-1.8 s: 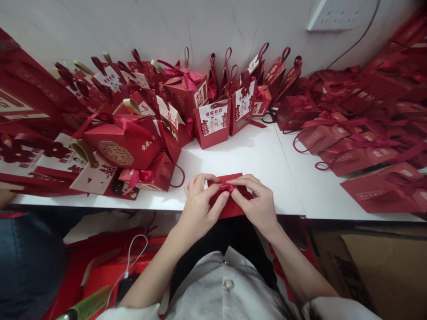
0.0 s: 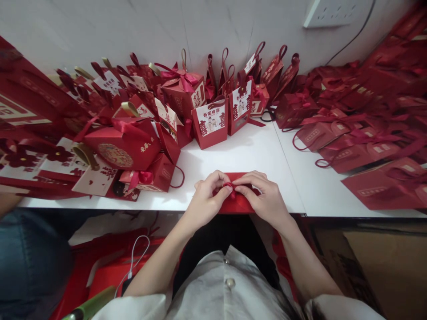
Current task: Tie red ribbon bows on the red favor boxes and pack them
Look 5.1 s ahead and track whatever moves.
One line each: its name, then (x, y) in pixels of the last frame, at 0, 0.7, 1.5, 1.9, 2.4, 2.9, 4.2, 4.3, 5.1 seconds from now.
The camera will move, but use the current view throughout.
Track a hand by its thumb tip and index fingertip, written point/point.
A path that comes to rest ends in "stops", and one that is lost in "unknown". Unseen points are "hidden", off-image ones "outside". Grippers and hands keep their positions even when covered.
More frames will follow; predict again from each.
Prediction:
left hand: (232, 186)/(230, 188) (226, 185)/(226, 188) (216, 193)/(215, 201) (222, 196)/(219, 200) (216, 197)/(216, 201) (219, 199)/(212, 210) (234, 190)/(216, 170) (237, 190)/(215, 169) (247, 200)/(237, 162)
right hand: (237, 185)/(232, 186) (242, 191)/(239, 196) (253, 192)/(251, 202) (249, 193)/(249, 200) (249, 192)/(252, 204) (251, 191)/(261, 205) (258, 189)/(257, 188) (261, 198)/(264, 203) (258, 182)/(266, 189)

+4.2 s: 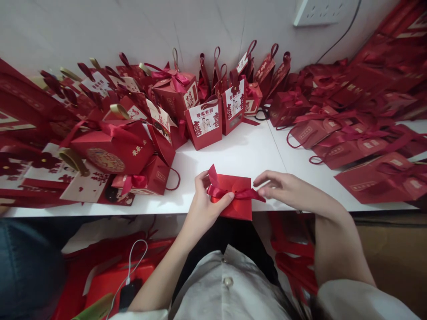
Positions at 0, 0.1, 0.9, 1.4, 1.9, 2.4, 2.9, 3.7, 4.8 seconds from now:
small red favor box with red ribbon bow: (232, 196) (232, 196) (234, 199) (224, 187) (221, 184) (220, 185) (215, 184) (216, 190) (217, 191)
left hand: (230, 191)/(211, 171) (232, 191)/(211, 171) (242, 201)/(232, 162) (221, 182)/(222, 178) (210, 186)/(230, 171) (207, 184)/(230, 173) (197, 187)/(197, 173) (195, 185)/(195, 197) (209, 185)/(205, 168)
right hand: (254, 189)/(253, 188) (256, 198)/(259, 202) (253, 182)/(261, 188) (234, 218)/(238, 229) (237, 185)/(241, 197) (236, 206)/(247, 217) (246, 162)/(244, 168) (232, 179)/(239, 189) (211, 216)/(207, 203)

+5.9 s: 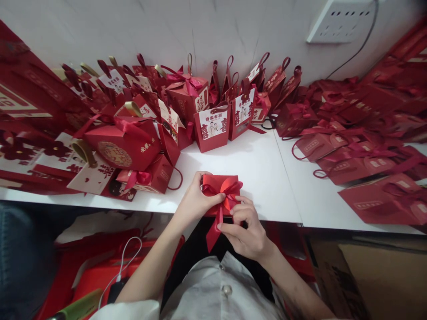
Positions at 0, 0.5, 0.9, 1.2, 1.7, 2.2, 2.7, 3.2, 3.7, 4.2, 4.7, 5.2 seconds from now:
small red favor box with red ribbon bow: (221, 195) (221, 195) (222, 196) (221, 197) (223, 199) (223, 199) (224, 200) (228, 206) (224, 205) (218, 204) (222, 203) (229, 204)
left hand: (223, 194)/(212, 179) (222, 193)/(212, 178) (223, 193)/(214, 172) (221, 193)/(214, 172) (223, 194)/(216, 174) (223, 194)/(216, 176) (223, 195)/(217, 178) (220, 193)/(217, 177) (217, 191)/(216, 195) (203, 193)/(199, 205) (203, 191)/(198, 204) (229, 204)/(213, 178)
right hand: (226, 221)/(219, 229) (230, 232)/(223, 240) (236, 216)/(244, 227) (234, 229)/(243, 236) (243, 241)/(253, 243) (238, 218)/(246, 234) (242, 237)/(253, 250) (245, 233)/(255, 244) (233, 190)/(240, 204) (234, 197)/(242, 212) (244, 190)/(248, 204) (253, 213)/(254, 226)

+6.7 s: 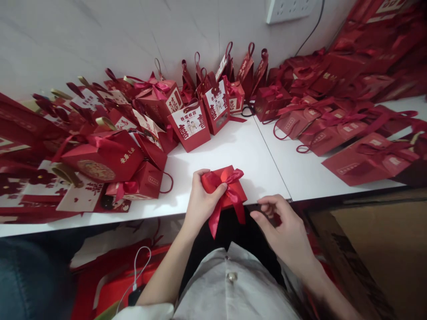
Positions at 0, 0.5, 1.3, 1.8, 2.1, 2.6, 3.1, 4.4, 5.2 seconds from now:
left hand: (223, 183)/(210, 173) (223, 183)/(210, 172) (220, 194)/(202, 174) (223, 196)/(221, 216) (220, 198)/(213, 210) (224, 184)/(212, 169) (224, 183)/(213, 170) (203, 182)/(200, 196) (226, 187)/(225, 181)
right hand: (252, 210)/(255, 208) (218, 216)/(218, 225) (214, 213)/(213, 221) (229, 203)/(219, 220) (214, 217)/(216, 222) (213, 219)/(228, 229) (213, 231)/(224, 236) (237, 178)/(241, 187) (236, 177)/(235, 174)

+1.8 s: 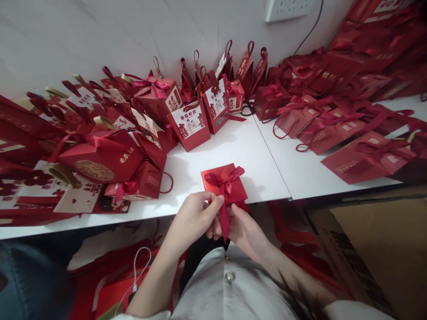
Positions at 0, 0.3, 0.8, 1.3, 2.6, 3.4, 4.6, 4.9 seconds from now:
left hand: (225, 196)/(223, 216) (221, 197)/(215, 210) (225, 184)/(213, 168) (225, 183)/(213, 170) (204, 182)/(201, 196) (228, 186)/(226, 181) (220, 182)/(224, 183) (219, 181)/(223, 182)
right hand: (231, 202)/(221, 220) (216, 217)/(218, 222) (215, 219)/(230, 228) (215, 231)/(225, 236) (238, 177)/(242, 186) (238, 177)/(236, 173) (227, 174)/(238, 177) (231, 173)/(234, 167)

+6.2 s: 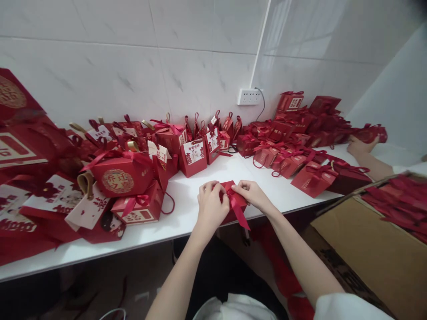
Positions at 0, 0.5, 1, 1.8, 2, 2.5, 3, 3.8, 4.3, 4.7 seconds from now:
small red favor box with red ribbon bow: (231, 201) (226, 203) (228, 207) (224, 190) (226, 188) (226, 209) (229, 212) (227, 214) (229, 217) (231, 217)
left hand: (223, 195)/(226, 195) (216, 188)/(209, 197) (212, 193)/(208, 206) (209, 193)/(209, 203) (212, 190)/(212, 197) (209, 196)/(206, 205) (212, 200)/(208, 212) (194, 204)/(205, 213) (214, 201)/(212, 202) (238, 224)/(244, 222)
right hand: (232, 186)/(241, 194) (232, 184)/(242, 193) (239, 190)/(247, 201) (250, 192)/(247, 190) (247, 190)/(244, 180) (241, 225)/(243, 190) (235, 230)/(239, 194) (231, 228)/(235, 195) (234, 236)/(240, 196) (235, 238)/(244, 196)

